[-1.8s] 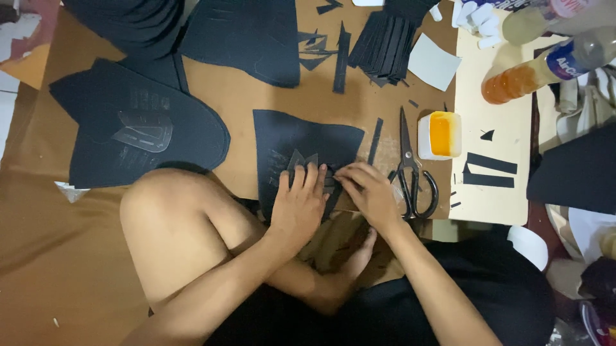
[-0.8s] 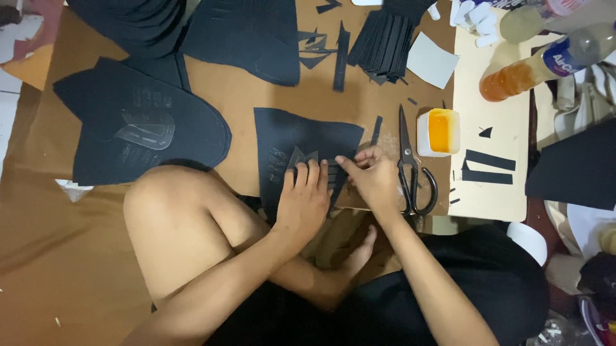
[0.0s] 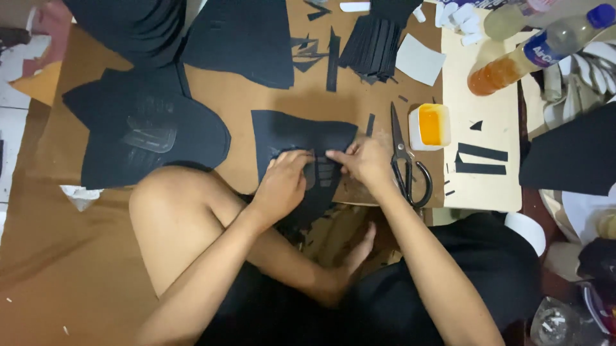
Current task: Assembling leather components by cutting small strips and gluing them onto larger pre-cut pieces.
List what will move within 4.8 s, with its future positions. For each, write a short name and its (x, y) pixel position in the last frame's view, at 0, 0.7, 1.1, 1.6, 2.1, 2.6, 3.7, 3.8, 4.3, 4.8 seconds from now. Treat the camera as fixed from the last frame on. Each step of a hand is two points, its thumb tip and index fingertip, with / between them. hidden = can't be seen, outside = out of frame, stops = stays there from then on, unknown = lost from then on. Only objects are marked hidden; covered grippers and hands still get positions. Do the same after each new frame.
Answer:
black leather panel with glued details: (300, 154) (300, 154) (300, 154) (300, 154) (300, 154) (300, 154) (300, 154) (300, 154) (301, 166) (304, 167)
left hand: (301, 176)/(314, 160) (309, 185)/(318, 167) (309, 186)/(319, 171) (306, 191)/(321, 173) (308, 195)/(319, 177) (309, 200)/(322, 180) (224, 121)/(220, 111) (255, 137)/(243, 125) (307, 184)/(290, 166) (266, 158)/(252, 142)
right hand: (331, 153)/(345, 159) (328, 153)/(345, 165) (328, 150)/(346, 167) (329, 169)/(348, 178) (330, 203)/(324, 178) (322, 194)/(330, 162) (282, 158)/(307, 113) (287, 151)/(308, 110) (340, 129)/(346, 104) (338, 137)/(356, 114)

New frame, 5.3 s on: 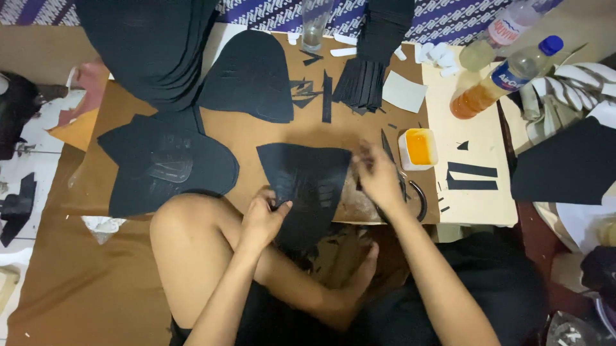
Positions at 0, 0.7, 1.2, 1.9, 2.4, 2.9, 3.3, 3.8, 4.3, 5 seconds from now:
black leather panel with glued details: (304, 190) (311, 157) (259, 173) (254, 159) stops
large black scissors: (393, 171) (393, 171) (394, 178) (393, 177) (417, 171) (406, 149) (393, 142) (382, 160) (384, 161) (342, 213)
thin black leather strip: (361, 165) (361, 165) (361, 165) (363, 155) (354, 145) (348, 174) (348, 184) (342, 144) (344, 136) (336, 121)
left hand: (294, 204)/(279, 200) (300, 168)/(299, 136) (258, 137)/(273, 134) (357, 183)/(356, 175) (361, 154)/(354, 155) (334, 181)/(334, 187) (350, 180)/(352, 165) (339, 151)/(341, 140) (344, 165)/(343, 145) (335, 153)/(338, 125)
right hand: (351, 158)/(358, 146) (395, 175)/(401, 167) (393, 186)/(402, 181) (390, 202)/(407, 187) (410, 195)/(420, 190) (364, 171)/(386, 163) (363, 162)/(384, 149) (344, 175)/(367, 172) (343, 173)/(366, 175) (336, 220)/(331, 222)

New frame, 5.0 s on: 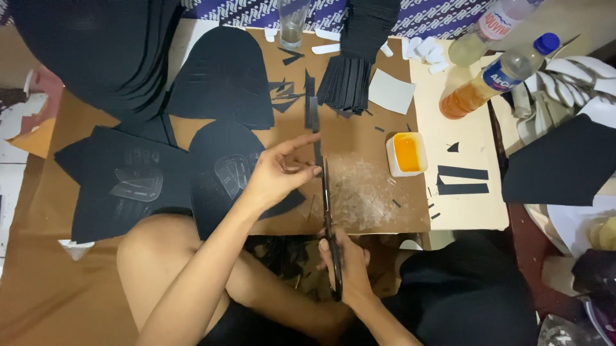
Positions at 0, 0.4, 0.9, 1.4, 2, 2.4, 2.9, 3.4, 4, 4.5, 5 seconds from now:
right hand: (322, 239)/(318, 238) (322, 234)/(319, 242) (333, 227)/(315, 242) (323, 245)/(313, 240) (321, 248)/(312, 246) (320, 244)/(312, 246) (321, 249)/(313, 249) (318, 243)/(315, 256) stops

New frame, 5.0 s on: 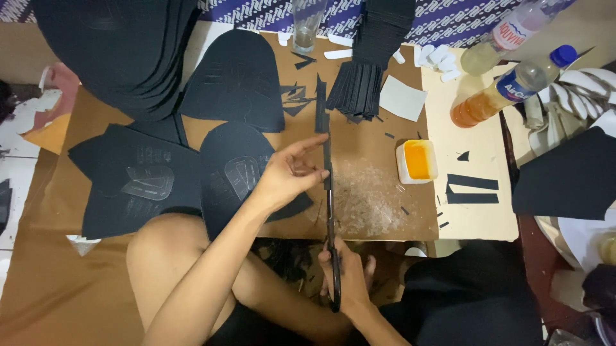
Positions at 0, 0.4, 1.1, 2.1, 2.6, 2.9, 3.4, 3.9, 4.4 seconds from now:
thin black leather strip: (327, 152) (330, 157) (327, 158) (329, 163) (326, 164) (329, 170) (328, 172) (332, 179) (330, 180)

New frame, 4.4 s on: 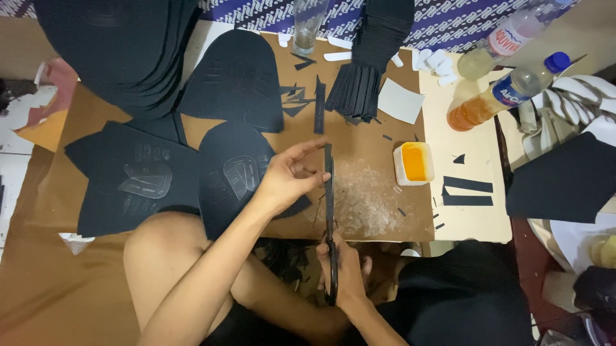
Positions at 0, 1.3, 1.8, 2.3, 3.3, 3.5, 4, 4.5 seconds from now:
large black scissors: (330, 230) (332, 226) (333, 226) (341, 226) (356, 169) (368, 160) (352, 245) (350, 247)
thin black leather strip: (329, 180) (331, 187) (333, 187) (334, 187) (317, 164) (319, 164) (315, 174) (321, 186)
left hand: (327, 176)/(327, 142) (329, 178)/(333, 151) (331, 177)/(334, 151) (335, 175)/(336, 149) (311, 174)/(313, 166) (312, 174)/(315, 165) (310, 176)/(310, 183) (321, 189)/(319, 197)
right hand: (320, 238)/(320, 256) (324, 233)/(322, 255) (322, 232)/(325, 252) (329, 229)/(325, 232) (347, 181)/(356, 182) (344, 170)/(364, 174) (345, 260)/(349, 265) (341, 257)/(348, 265)

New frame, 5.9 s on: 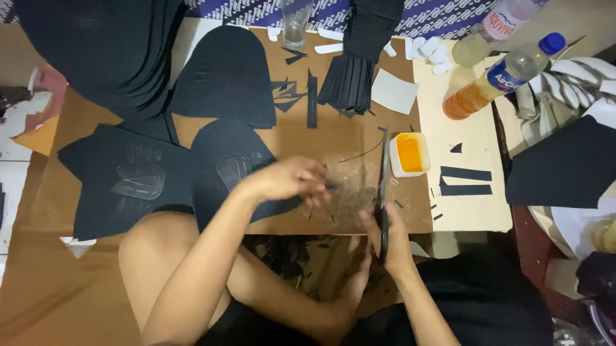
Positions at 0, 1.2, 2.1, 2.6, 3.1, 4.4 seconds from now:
large black scissors: (382, 200) (368, 205) (337, 230) stops
thin black leather strip: (320, 181) (325, 164) stops
left hand: (323, 187)/(328, 178) (320, 165)/(317, 168) (319, 163)/(319, 173) stops
right hand: (363, 208)/(367, 210) (360, 209)/(361, 223) (329, 239)/(335, 253) (334, 243)/(332, 253) (334, 242)/(334, 255) (328, 234)/(333, 253)

